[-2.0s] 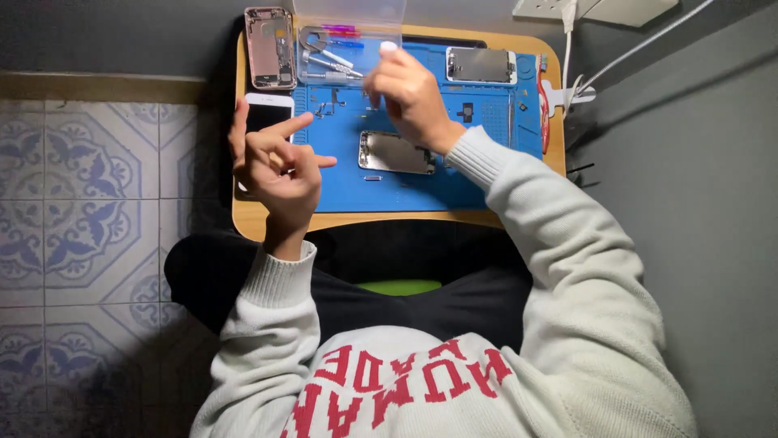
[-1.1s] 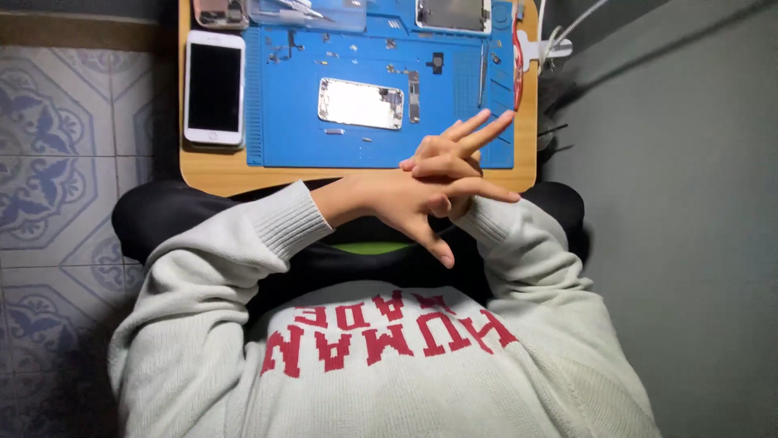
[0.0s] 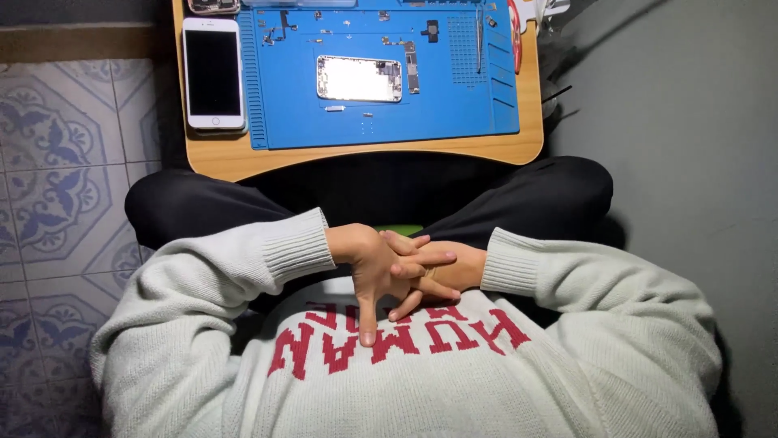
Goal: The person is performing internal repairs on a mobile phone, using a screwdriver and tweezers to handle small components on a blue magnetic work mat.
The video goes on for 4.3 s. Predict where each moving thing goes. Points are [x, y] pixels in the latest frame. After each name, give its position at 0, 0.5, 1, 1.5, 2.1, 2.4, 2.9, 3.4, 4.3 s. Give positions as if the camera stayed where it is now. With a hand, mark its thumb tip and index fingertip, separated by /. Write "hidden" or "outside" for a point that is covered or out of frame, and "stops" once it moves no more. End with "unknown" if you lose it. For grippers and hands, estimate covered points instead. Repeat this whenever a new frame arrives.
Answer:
curved metal tweezers: [479, 41] [479, 41] [479, 41] [479, 41] [479, 41] [479, 41] [479, 41] [479, 41] [478, 14]
left hand: [435, 341]/[497, 315] [420, 310]/[485, 331] [351, 296]/[403, 311] [364, 295]/[418, 279] [367, 294]/[426, 269] [412, 250]/[446, 246] [386, 102]/[384, 67] [375, 94]/[377, 69] [379, 87]/[384, 82]
right hand: [404, 294]/[388, 312] [397, 265]/[367, 275] [396, 268]/[369, 274] [407, 285]/[374, 281] [407, 280]/[375, 279] [396, 220]/[382, 244] [488, 1]/[489, 14] [481, 21]/[478, 13] [478, 16]/[469, 17]

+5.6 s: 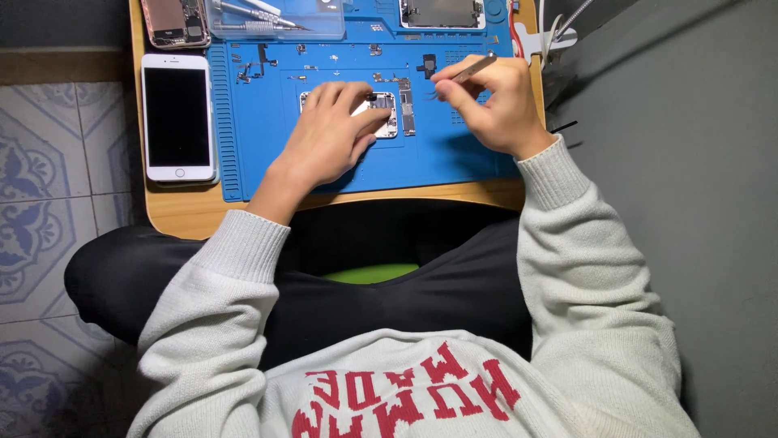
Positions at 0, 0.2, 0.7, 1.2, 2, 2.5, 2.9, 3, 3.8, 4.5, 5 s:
curved metal tweezers: [467, 73] [431, 129] [405, 159] [402, 152] [398, 154] [390, 161] [387, 164] stops
left hand: [373, 132]/[385, 113] [369, 137]/[379, 101] [334, 96]/[331, 71] [336, 94]/[330, 85] [336, 99]/[334, 85] [337, 103]/[334, 87] stops
right hand: [438, 81]/[435, 85] [403, 139]/[403, 144] [381, 165]/[381, 162] [383, 152]/[384, 156] [380, 155]/[381, 157] [375, 164]/[375, 160] [371, 167]/[367, 160] [370, 168]/[366, 160] [371, 166]/[366, 160] [373, 165]/[363, 157] [372, 171]/[365, 164]

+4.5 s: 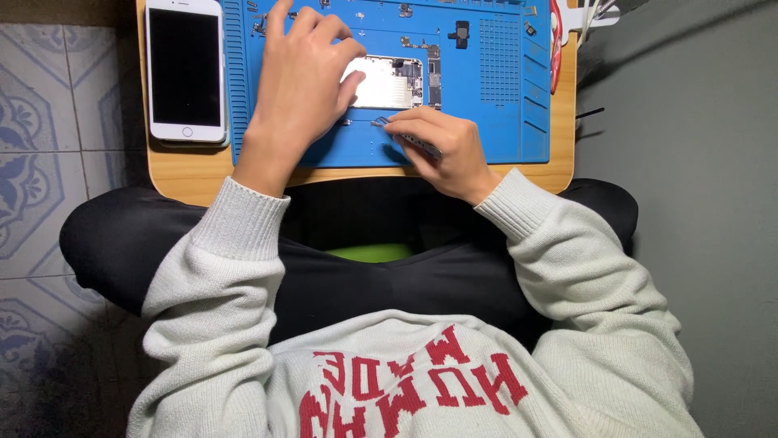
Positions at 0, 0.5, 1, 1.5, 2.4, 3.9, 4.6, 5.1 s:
curved metal tweezers: [410, 137] [412, 143] [420, 142] [418, 145] [411, 154] [469, 79] [508, 55] [523, 51]
left hand: [362, 73]/[359, 53] [361, 72]/[358, 54] [361, 74]/[359, 55] [361, 75]/[358, 58] [360, 75]/[359, 57] [410, 89]/[402, 94] [409, 80]/[406, 81] [412, 89]/[408, 90]
right hand: [396, 138]/[387, 129] [395, 145]/[388, 136] [406, 142]/[400, 141] [402, 145]/[394, 143] [390, 156]/[392, 156] [440, 79]/[437, 84] [482, 53]/[483, 39] [473, 36]/[471, 49]

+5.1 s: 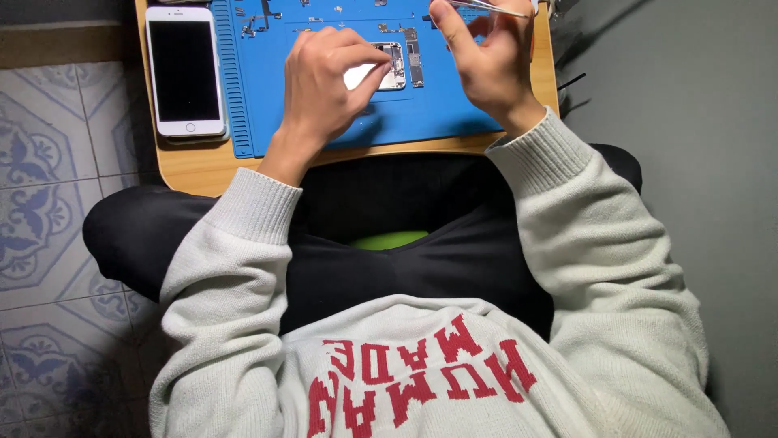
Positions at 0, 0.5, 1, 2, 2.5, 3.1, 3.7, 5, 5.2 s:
curved metal tweezers: [484, 6] [470, 16] [462, 21] [466, 22] [473, 31] [461, 49] [454, 57] [462, 65] [466, 56]
right hand: outside/[436, 13] [439, 18]/[440, 10] [432, 23]/[432, 16] [442, 24]/[442, 24] [435, 30]/[438, 31] [422, 48]/[428, 47] [416, 57]/[419, 56] [426, 61]/[421, 58] [432, 52]/[426, 51]

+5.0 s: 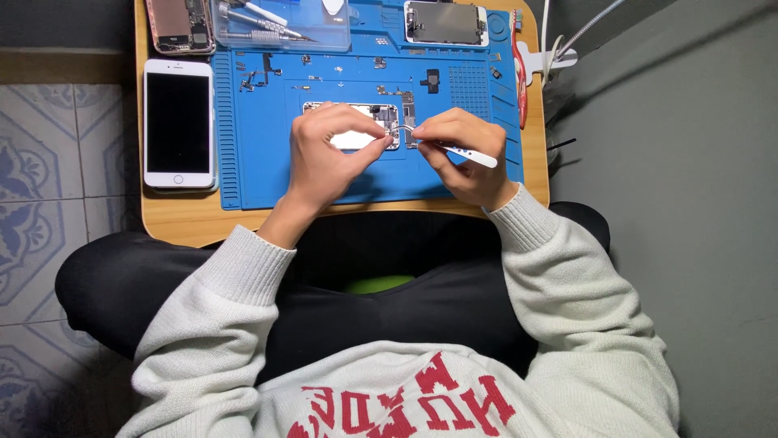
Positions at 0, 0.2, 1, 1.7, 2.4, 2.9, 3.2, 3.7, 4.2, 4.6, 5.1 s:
curved metal tweezers: [452, 147] [457, 142] [453, 152] [449, 154] [448, 143] [443, 145] [445, 132] [458, 102] [438, 113] [428, 118] [427, 119]
left hand: [384, 134]/[388, 136] [384, 133]/[386, 139] [391, 135]/[391, 141] [390, 138]/[392, 140] [391, 136]/[394, 131] [388, 135]/[391, 131] [393, 130]/[397, 132] [396, 148]/[384, 125] [392, 143]/[386, 113] [391, 143]/[387, 116] [391, 142]/[386, 127]
right hand: [417, 140]/[413, 138] [424, 134]/[418, 133] [414, 143]/[411, 145] [411, 146]/[407, 149] [411, 137]/[411, 140] [409, 136]/[408, 142] [411, 129]/[409, 129] [429, 105]/[426, 109] [412, 117]/[412, 121] [406, 121]/[404, 122] [404, 122]/[403, 123]

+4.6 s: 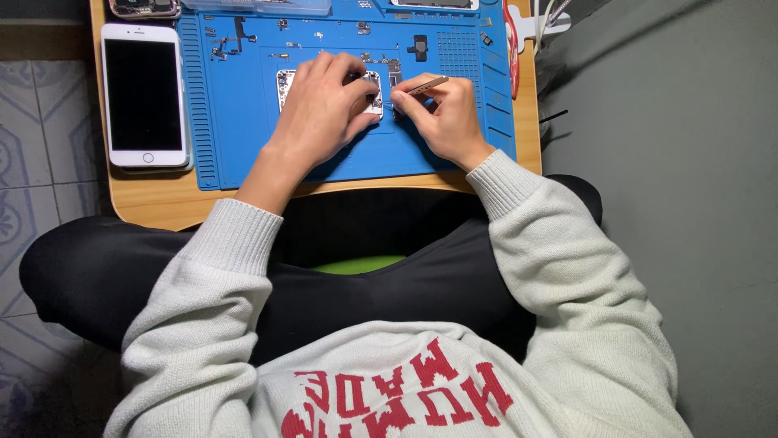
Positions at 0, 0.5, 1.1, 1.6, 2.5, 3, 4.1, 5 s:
curved metal tweezers: [417, 89] [416, 90] [415, 92] [415, 91] [415, 91] [415, 91] [509, 39] [471, 46]
left hand: [378, 118]/[373, 88] [378, 116]/[372, 100] [378, 115]/[372, 103] [377, 115]/[371, 102] [378, 116]/[369, 102] [377, 115]/[371, 100] [375, 115]/[369, 104] [376, 117]/[377, 104]
right hand: [394, 92]/[392, 93] [392, 93]/[390, 94] [391, 93]/[389, 97] [392, 93]/[391, 94] [392, 93]/[391, 95] [392, 94]/[391, 94] [500, 19]/[484, 12] [478, 62]/[473, 31]

